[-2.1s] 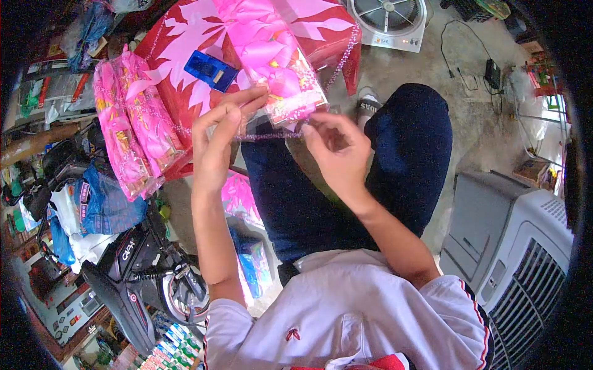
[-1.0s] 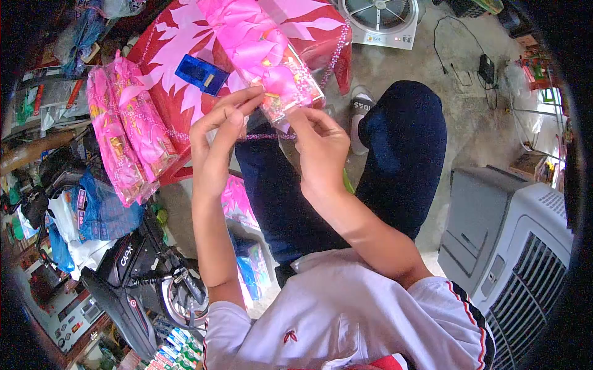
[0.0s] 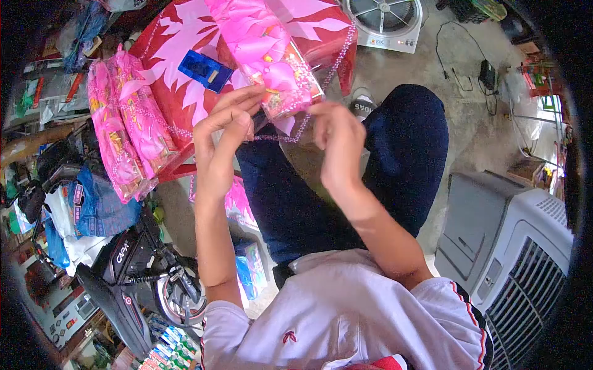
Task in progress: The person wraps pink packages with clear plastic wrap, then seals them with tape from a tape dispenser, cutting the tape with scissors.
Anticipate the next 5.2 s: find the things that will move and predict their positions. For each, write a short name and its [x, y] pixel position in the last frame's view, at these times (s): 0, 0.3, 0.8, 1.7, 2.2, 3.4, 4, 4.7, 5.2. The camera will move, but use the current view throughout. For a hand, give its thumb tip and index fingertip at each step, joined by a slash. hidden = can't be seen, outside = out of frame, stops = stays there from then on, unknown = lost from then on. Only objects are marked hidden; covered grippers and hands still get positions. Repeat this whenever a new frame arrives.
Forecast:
small roll of clear tape: [237, 129] [238, 129] [225, 141] [228, 141] [231, 140] [260, 132] [257, 137] [229, 142] [226, 134]
left hand: [244, 111]/[251, 136] [242, 114]/[255, 129] [243, 123]/[250, 137] [249, 127]/[248, 136] [248, 122]/[254, 132] [263, 114]/[275, 117] [252, 119]/[266, 117] [241, 125]/[244, 130] [242, 116]/[242, 130]
right hand: [330, 105]/[310, 109] [315, 52]/[303, 69] [298, 80]/[294, 89] [301, 80]/[299, 89] [298, 97]/[298, 91] [309, 92]/[303, 94] [312, 90]/[302, 93] [313, 89]/[308, 90] [312, 92]/[307, 89]

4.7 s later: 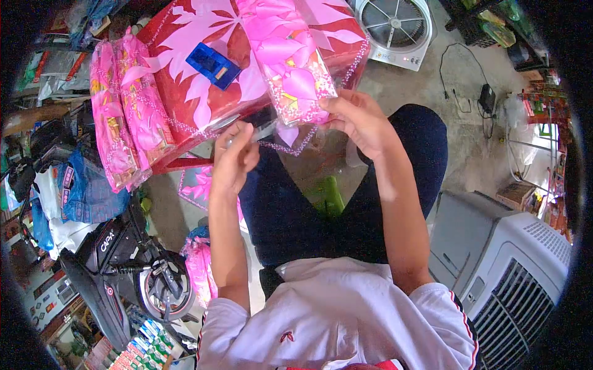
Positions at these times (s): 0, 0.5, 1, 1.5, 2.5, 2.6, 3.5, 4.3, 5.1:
pink package in clear printed wrap: [286, 55] [286, 54] [285, 56] [286, 54] [279, 33] [282, 32] [285, 32] [280, 35] [260, 44]
small roll of clear tape: [232, 142] [228, 134] hidden hidden hidden hidden [324, 107] [346, 82] [348, 84]
left hand: [245, 126]/[247, 132] [246, 116]/[244, 130] [288, 116]/[294, 123] [298, 105]/[303, 111] [342, 114]/[345, 98] [336, 112]/[338, 99] [308, 112]/[339, 91] [348, 102]/[376, 56] [363, 94]/[343, 85]
right hand: [323, 99]/[317, 99] [322, 101]/[315, 98] [321, 103]/[312, 105] [316, 129]/[313, 120] [312, 113]/[316, 105] [314, 113]/[317, 105] [328, 111]/[329, 101] [350, 83]/[353, 72] [301, 102]/[309, 88]

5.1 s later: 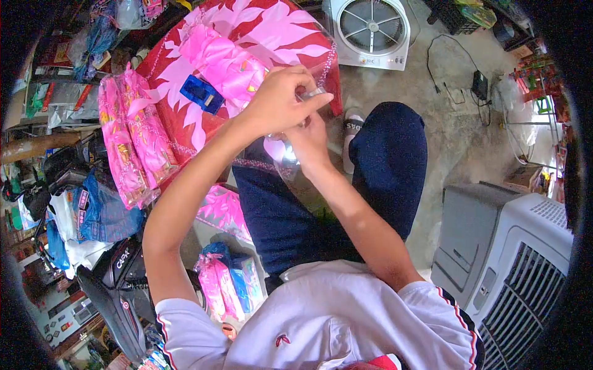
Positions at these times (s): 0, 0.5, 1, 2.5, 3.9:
pink package in clear printed wrap: [233, 72] [231, 74] [216, 67] [222, 70] [258, 37]
left hand: [327, 100]/[309, 96] [337, 66]/[302, 76] [308, 58]/[271, 61] [280, 99]/[270, 116] [251, 88]/[245, 111]
right hand: [276, 117]/[284, 104] [276, 107]/[282, 101] [279, 89]/[279, 94] [232, 72]/[265, 77] [248, 57]/[263, 58]

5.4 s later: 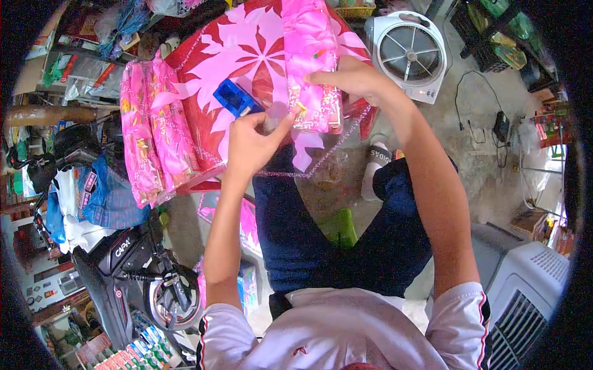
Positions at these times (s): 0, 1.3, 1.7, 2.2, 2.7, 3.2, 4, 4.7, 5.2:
pink package in clear printed wrap: [311, 61] [310, 61] [310, 59] [310, 57] [311, 55] [302, 49] [303, 46] [316, 34] [315, 34]
blue tape dispenser: [238, 100] [238, 100] [238, 100] [238, 100] [238, 100] [220, 97] [212, 74] [224, 72] [226, 73]
small roll of clear tape: [266, 125] [252, 117] [245, 121] [233, 124] [221, 118] [199, 113] [194, 89] [211, 59] [210, 59]
left hand: [292, 119]/[265, 137] [271, 109]/[257, 128] [253, 108]/[256, 121] [253, 118]/[240, 134] [235, 112]/[218, 119] [215, 108]/[209, 110] [205, 83]/[201, 81] [227, 59]/[213, 59] [228, 59]/[220, 64]
right hand: [308, 81]/[316, 79] [315, 107]/[312, 76] [316, 105]/[312, 76] [316, 105]/[313, 77] [309, 104]/[304, 76] [241, 92]/[237, 79] [237, 70]/[236, 59] [239, 71]/[259, 55] [248, 62]/[260, 56]

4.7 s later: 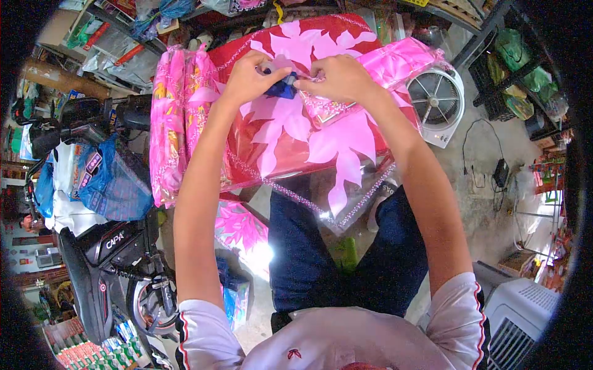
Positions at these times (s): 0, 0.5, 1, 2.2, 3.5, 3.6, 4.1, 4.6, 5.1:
pink package in clear printed wrap: [378, 74] [377, 73] [378, 70] [381, 75] [383, 94] [384, 106] [383, 116] [387, 115] [390, 117]
left hand: [286, 73]/[269, 69] [286, 73]/[275, 75] [285, 68]/[261, 74] [286, 74]/[261, 80] [302, 112]/[294, 120] [321, 148]/[316, 165] [333, 159]/[330, 159] [330, 169]/[330, 165] [353, 184]/[350, 168]
right hand: [300, 89]/[318, 78] [310, 83]/[319, 80] [313, 79]/[303, 74] [316, 90]/[304, 82] [335, 124]/[315, 97] [351, 133]/[324, 111] [355, 131]/[357, 105] [362, 137]/[361, 110] [366, 139]/[363, 112]

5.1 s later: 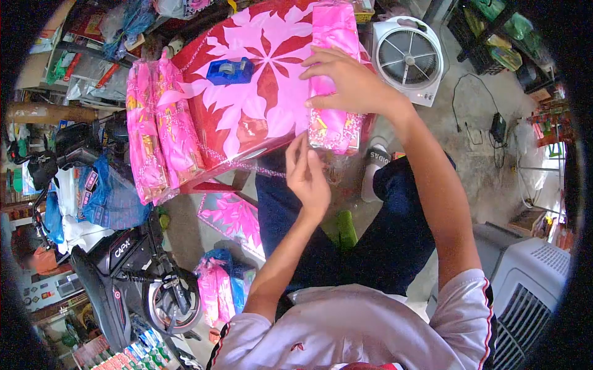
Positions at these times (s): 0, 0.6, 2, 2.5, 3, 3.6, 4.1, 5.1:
pink package in clear printed wrap: [335, 76] [341, 70] [315, 89] [293, 97] [287, 93] [201, 127] [176, 115] [197, 101]
blue tape dispenser: [230, 71] [230, 71] [230, 71] [230, 71] [230, 71] [230, 71] [227, 72] [264, 65]
small roll of clear tape: [227, 68] [227, 68] [227, 68] [227, 68] [227, 68] [227, 68] [227, 70] [261, 63]
left hand: [312, 151]/[307, 135] [349, 143]/[322, 113] [299, 164]/[338, 152] [290, 179]/[316, 188] [272, 140]/[263, 117] [200, 128]/[187, 113] [173, 111]/[160, 107] [200, 90]/[174, 80]
right hand: [314, 102]/[307, 77] [315, 98]/[307, 76] [336, 32]/[335, 44] [282, 73]/[290, 70] [281, 91]/[300, 63] [256, 104]/[251, 88] [246, 89]/[235, 51] [287, 59]/[304, 24]

